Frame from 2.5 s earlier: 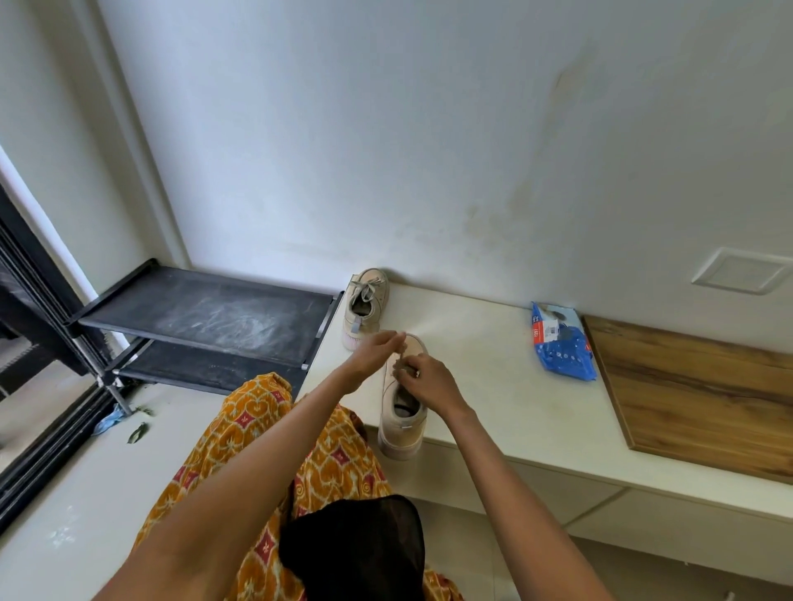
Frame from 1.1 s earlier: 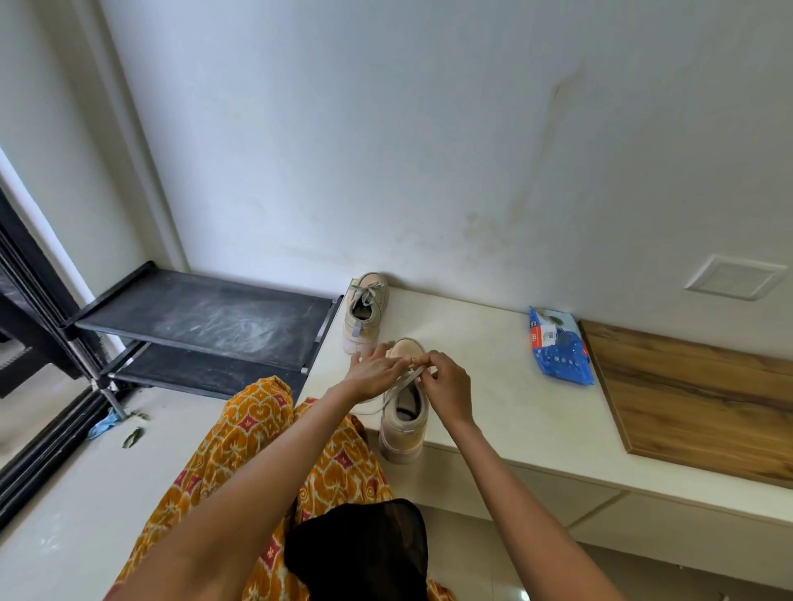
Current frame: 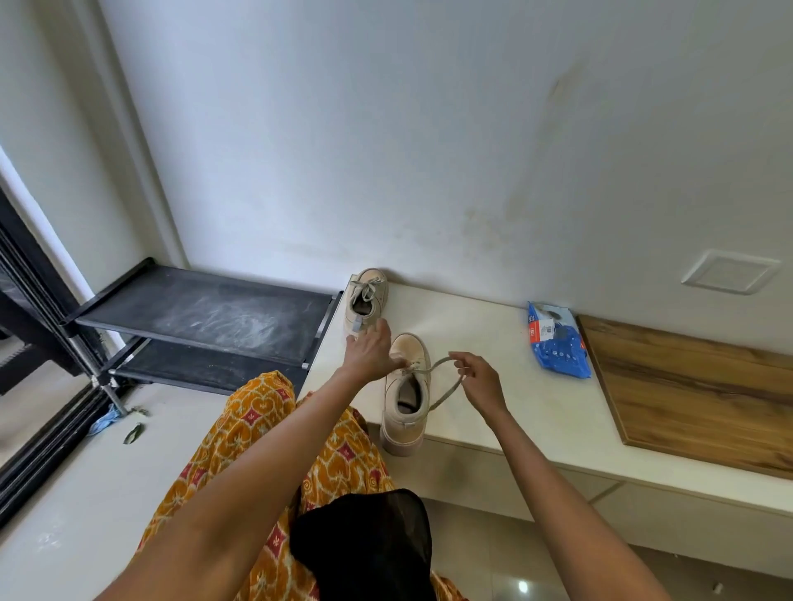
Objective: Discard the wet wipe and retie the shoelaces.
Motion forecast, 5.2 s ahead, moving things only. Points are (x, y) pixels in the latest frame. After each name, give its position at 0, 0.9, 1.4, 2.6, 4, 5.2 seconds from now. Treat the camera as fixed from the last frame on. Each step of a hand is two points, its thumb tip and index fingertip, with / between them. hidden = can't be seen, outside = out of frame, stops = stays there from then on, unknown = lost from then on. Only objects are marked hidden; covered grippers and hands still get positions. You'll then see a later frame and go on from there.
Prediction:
left hand: (407, 359)/(387, 330) (412, 371)/(404, 372) (405, 363)/(403, 370) (409, 363)/(408, 359) stops
right hand: (471, 378)/(450, 355) (429, 361)/(431, 376) (482, 313)/(476, 331) (422, 359)/(411, 360) (420, 367)/(421, 371) (428, 345)/(426, 356)

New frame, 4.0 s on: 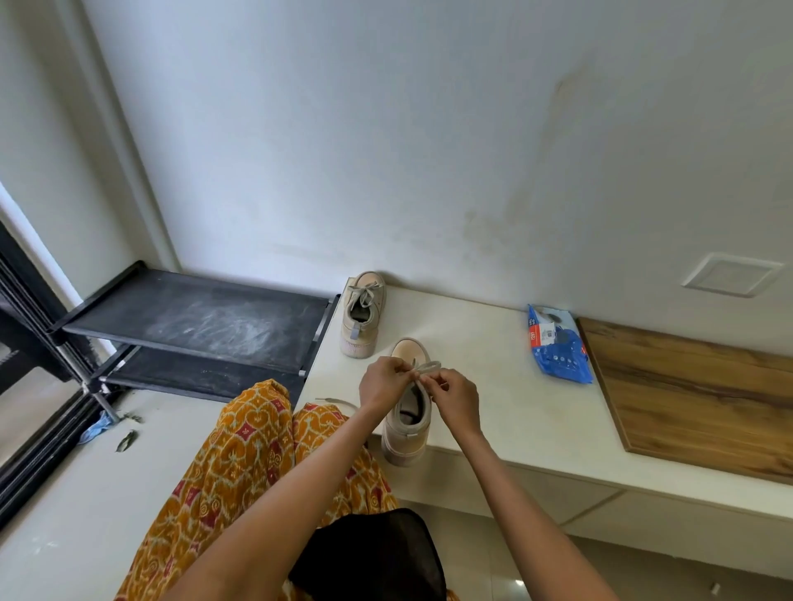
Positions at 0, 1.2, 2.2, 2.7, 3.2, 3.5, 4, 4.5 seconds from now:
left hand: (417, 370)/(415, 373) (418, 370)/(414, 368) (416, 374)/(410, 375) (419, 373)/(414, 374) (414, 372)/(414, 370) (411, 372)/(392, 375) (371, 303)/(377, 319) (408, 379)/(408, 365)
right hand: (420, 377)/(422, 381) (428, 354)/(427, 365) (423, 382)/(419, 372) (423, 382)/(429, 367) (417, 377)/(409, 365) (416, 382)/(416, 376) stops

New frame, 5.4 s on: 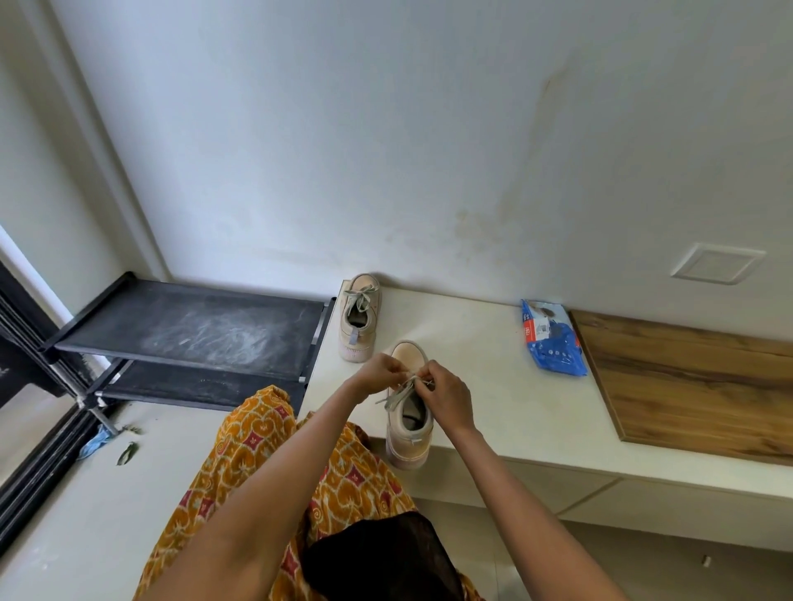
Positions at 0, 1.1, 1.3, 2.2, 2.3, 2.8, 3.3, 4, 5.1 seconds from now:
left hand: (406, 377)/(407, 380) (409, 375)/(401, 387) (418, 383)/(402, 389) (402, 392)/(397, 388) (405, 377)/(395, 380) (409, 377)/(404, 387) (405, 376)/(402, 388) (387, 370)/(393, 383) (404, 377)/(403, 375)
right hand: (415, 378)/(421, 379) (410, 379)/(415, 379) (412, 381)/(416, 381) (412, 380)/(415, 380) (411, 380)/(413, 375) (424, 375)/(434, 398) (426, 374)/(435, 393) (435, 378)/(433, 397) (412, 376)/(418, 386)

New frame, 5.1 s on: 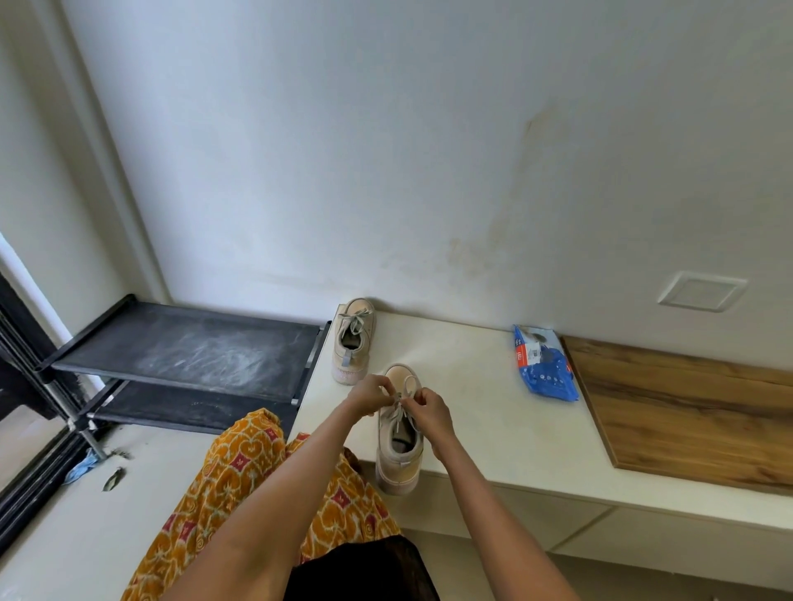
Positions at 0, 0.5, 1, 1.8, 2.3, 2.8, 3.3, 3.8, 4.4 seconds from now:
beige lace-up sneaker (right shoe): (400, 430) (400, 430) (400, 430) (399, 430) (400, 430) (399, 430) (397, 360) (393, 341) (298, 328)
beige lace-up sneaker (left shoe): (353, 340) (353, 340) (353, 340) (353, 340) (353, 340) (353, 340) (353, 340) (354, 333) (261, 330)
left hand: (395, 399)/(394, 396) (402, 394)/(397, 400) (388, 394)/(389, 398) (388, 407)/(387, 408) (398, 399)/(393, 411) (373, 383)/(382, 412) (377, 345)/(393, 353) (348, 361)/(346, 345) (243, 353)/(249, 347)
right hand: (402, 397)/(408, 407) (399, 394)/(414, 413) (400, 398)/(405, 416) (418, 402)/(414, 411) (408, 409)/(416, 421) (429, 408)/(417, 428) (399, 360)/(402, 359) (385, 372)/(394, 351) (294, 356)/(303, 350)

